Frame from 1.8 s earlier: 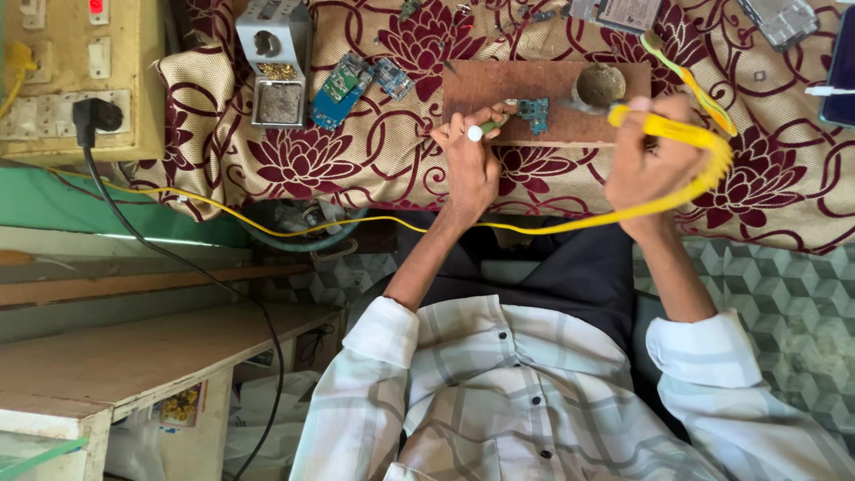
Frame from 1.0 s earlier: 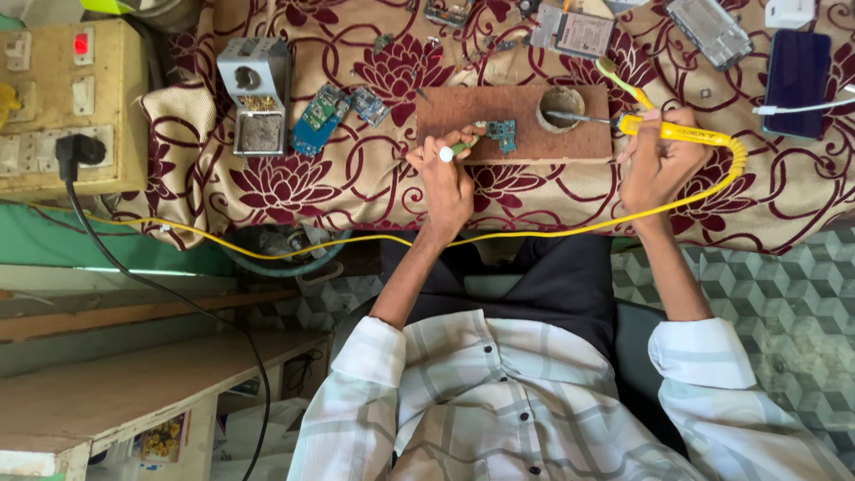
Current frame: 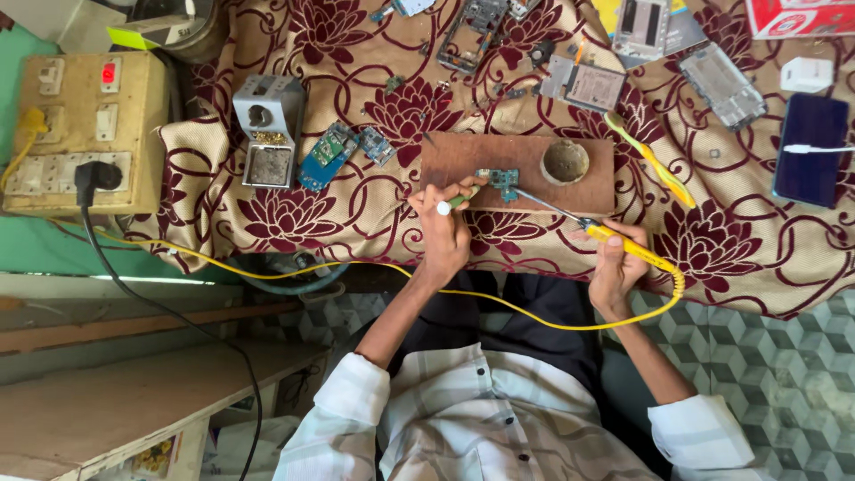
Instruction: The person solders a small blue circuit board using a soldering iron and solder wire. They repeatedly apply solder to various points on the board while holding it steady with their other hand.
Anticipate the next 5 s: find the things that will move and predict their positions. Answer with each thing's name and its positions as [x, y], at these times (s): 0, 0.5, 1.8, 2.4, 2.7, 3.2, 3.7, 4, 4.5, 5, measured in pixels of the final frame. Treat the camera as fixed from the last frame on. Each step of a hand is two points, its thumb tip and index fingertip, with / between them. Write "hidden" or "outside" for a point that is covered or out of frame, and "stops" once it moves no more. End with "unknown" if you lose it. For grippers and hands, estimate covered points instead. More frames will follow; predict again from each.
yellow soldering iron: [609, 237] [609, 241] [593, 189] [587, 156] [569, 138] [548, 143] [535, 136] [531, 129] [526, 138] [525, 136]
green and white screwdriver: [457, 200] [458, 206] [472, 188] [472, 177] stops
left hand: [453, 218]/[464, 190] [456, 213]/[467, 194] [461, 193]/[480, 181] [459, 187]/[486, 161] [599, 159]/[610, 126] [567, 151]/[576, 159] [550, 145]/[561, 154] [539, 147]/[555, 148] [534, 154]/[550, 159] [533, 149]/[547, 146]
right hand: [616, 235]/[610, 221] [617, 243]/[614, 231] [581, 177]/[594, 204] [556, 162]/[581, 157] [562, 174]/[570, 154] [782, 205]/[802, 219] [777, 152]/[834, 146] [780, 143]/[852, 147] [787, 142]/[854, 138] [774, 146]/[836, 147]

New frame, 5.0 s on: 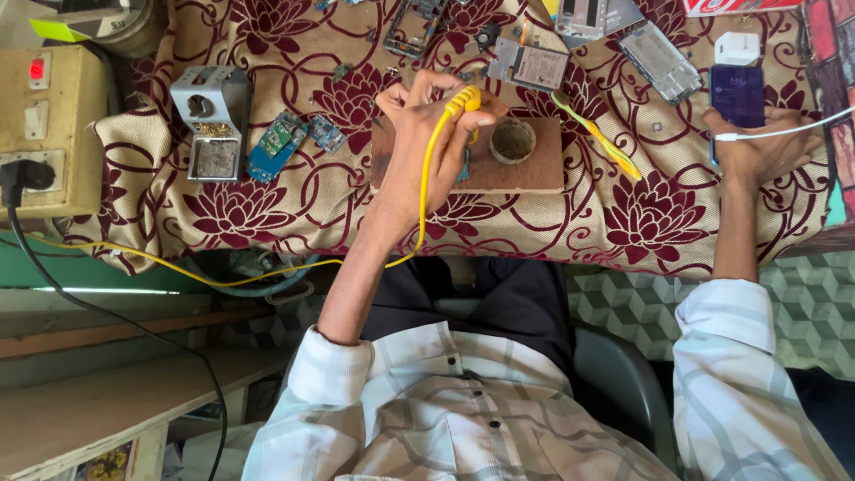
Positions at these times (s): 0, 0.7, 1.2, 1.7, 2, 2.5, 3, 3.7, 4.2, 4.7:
yellow soldering iron: [468, 106] [474, 116] [544, 213] [593, 243] [616, 200] [604, 175] [609, 192] [557, 243] [564, 210] [566, 207]
green and white screwdriver: [425, 148] [425, 148] [425, 148] [425, 148] [425, 148] [421, 149] [424, 160] [416, 146] [406, 149] [401, 153]
left hand: [475, 116]/[490, 115] [484, 130]/[496, 129] [542, 245]/[544, 244] [604, 284]/[641, 256] [518, 234]/[496, 192] [405, 193]/[420, 163] [411, 177]/[407, 167] [384, 143]/[392, 135] [376, 145]/[384, 138] [372, 148]/[381, 142]
right hand: [712, 119]/[767, 116] [730, 126]/[780, 131] [600, 233]/[656, 212] [575, 245]/[605, 231] [602, 199]/[616, 183] [590, 169]/[593, 169] [593, 191]/[612, 174] [547, 243]/[560, 230] [561, 216]/[565, 203] [568, 207]/[564, 196]

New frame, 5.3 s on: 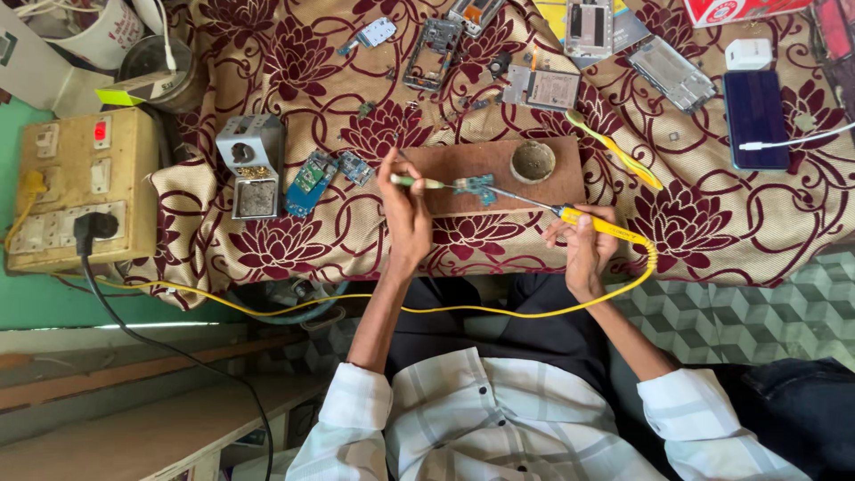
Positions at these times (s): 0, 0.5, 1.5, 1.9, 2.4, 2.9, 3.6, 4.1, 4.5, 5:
yellow soldering iron: [583, 219] [601, 212] [600, 219] [601, 223] [602, 224] [610, 221] [611, 201] [619, 212] [605, 221] [609, 221]
left hand: [418, 178]/[397, 148] [417, 196]/[380, 154] [417, 201]/[382, 158] [420, 208]/[386, 158] [420, 208]/[385, 162] [419, 205]/[383, 163] [421, 211]/[387, 159] stops
right hand: [587, 219]/[579, 210] [610, 212]/[599, 206] [607, 216]/[597, 208] [610, 218]/[602, 212] [609, 218]/[601, 214] [619, 218]/[609, 213] [608, 199]/[611, 192] [629, 210]/[615, 203] [614, 218]/[604, 211] [615, 214]/[609, 212]

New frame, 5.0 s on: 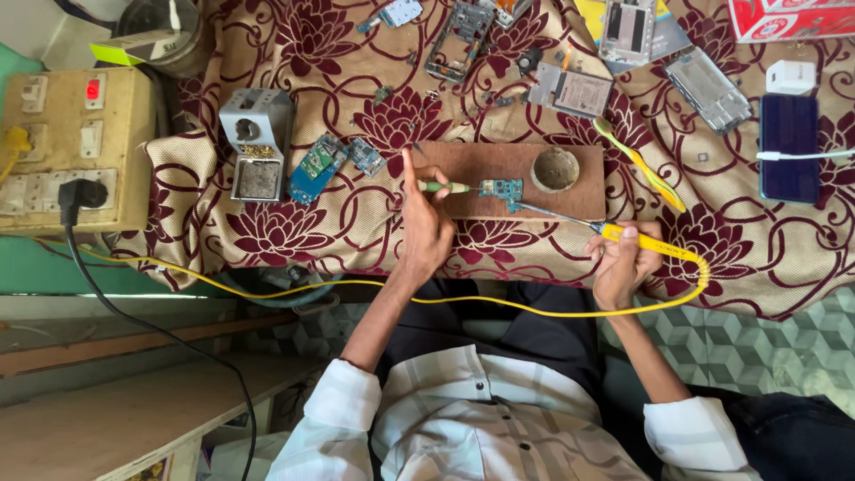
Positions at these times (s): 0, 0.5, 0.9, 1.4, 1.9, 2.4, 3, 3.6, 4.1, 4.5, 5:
yellow soldering iron: [624, 235] [617, 243] [605, 221] [589, 207] [590, 230] [572, 236] [604, 219] [597, 217] [592, 214] [644, 210] [643, 198]
green and white screwdriver: [448, 187] [447, 187] [447, 188] [446, 191] [450, 192] [451, 190] [441, 182] [450, 191] [463, 180] [461, 182] [459, 187]
left hand: [434, 208]/[404, 151] [434, 211]/[404, 150] [436, 216]/[406, 155] [436, 216]/[408, 154] [437, 215]/[410, 154] [438, 213]/[413, 154] [432, 187]/[428, 169] [441, 191]/[444, 170] [451, 186]/[457, 155] [446, 191]/[446, 147] [442, 193]/[439, 148]
right hand: [631, 229]/[624, 226] [619, 234]/[620, 233] [603, 209]/[613, 224] [583, 195]/[595, 216] [582, 213]/[595, 231] [567, 219]/[583, 239] [606, 202]/[607, 216] [594, 201]/[597, 213] [589, 203]/[592, 214] [650, 194]/[643, 200] [652, 181]/[644, 193]

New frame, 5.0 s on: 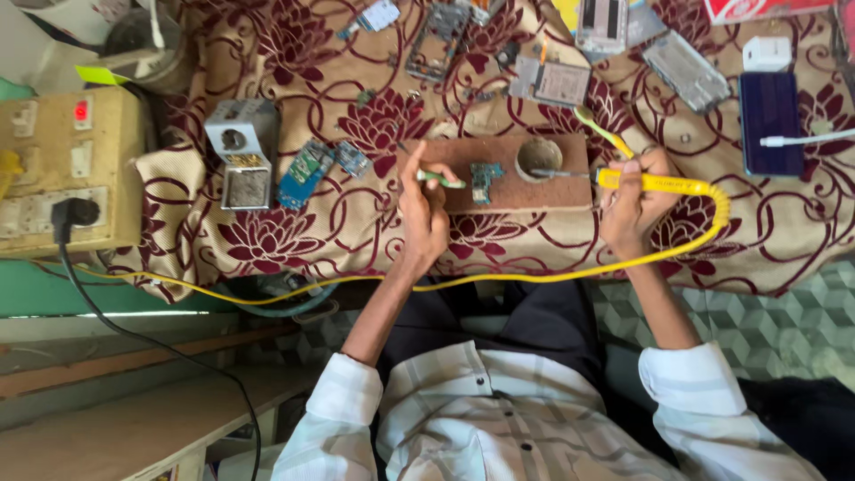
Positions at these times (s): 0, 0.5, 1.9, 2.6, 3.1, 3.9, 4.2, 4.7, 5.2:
yellow soldering iron: [625, 180] [631, 183] [583, 226] [591, 223] [591, 218] [590, 224] stops
right hand: [632, 162]/[626, 175] [646, 169]/[630, 173] [590, 232]/[581, 211] [607, 222]/[585, 207] [607, 219]/[584, 205] [601, 222]/[583, 211] [600, 223]/[582, 212] [596, 228]/[583, 211] [595, 228]/[581, 215]

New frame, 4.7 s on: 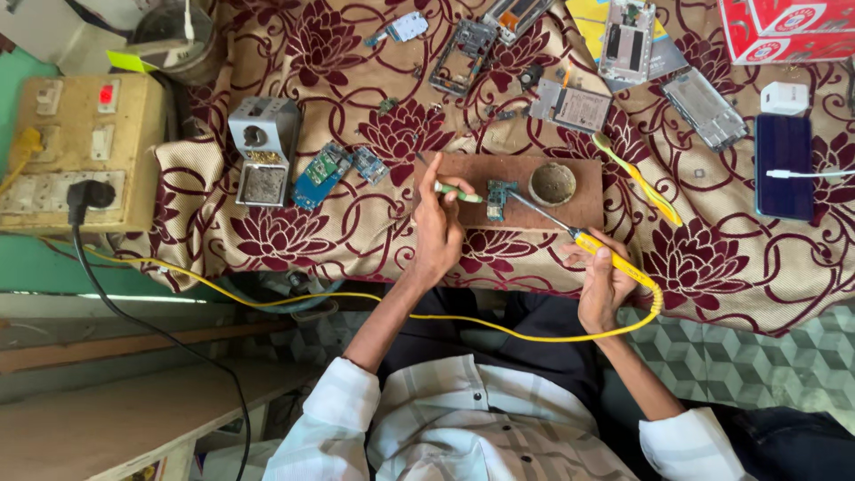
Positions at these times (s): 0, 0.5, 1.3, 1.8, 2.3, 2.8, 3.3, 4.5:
yellow soldering iron: [596, 247] [595, 245] [578, 244] [574, 215] [568, 217] [577, 215] [569, 218] [568, 222]
green and white screwdriver: [460, 194] [456, 192] [455, 195] [451, 191] [449, 191] [450, 191] [454, 184] [472, 167]
left hand: [445, 195]/[437, 153] [445, 201]/[437, 153] [447, 206]/[437, 154] [446, 200]/[433, 151] [437, 199]/[429, 149] [435, 203]/[426, 152] [442, 182]/[427, 148] [357, 100]/[373, 75]
right hand: [606, 250]/[593, 231] [604, 250]/[591, 235] [578, 238]/[576, 229] [568, 203]/[571, 213] [560, 208]/[569, 222] [570, 202]/[578, 219] [559, 206]/[575, 224] [558, 205]/[574, 227]

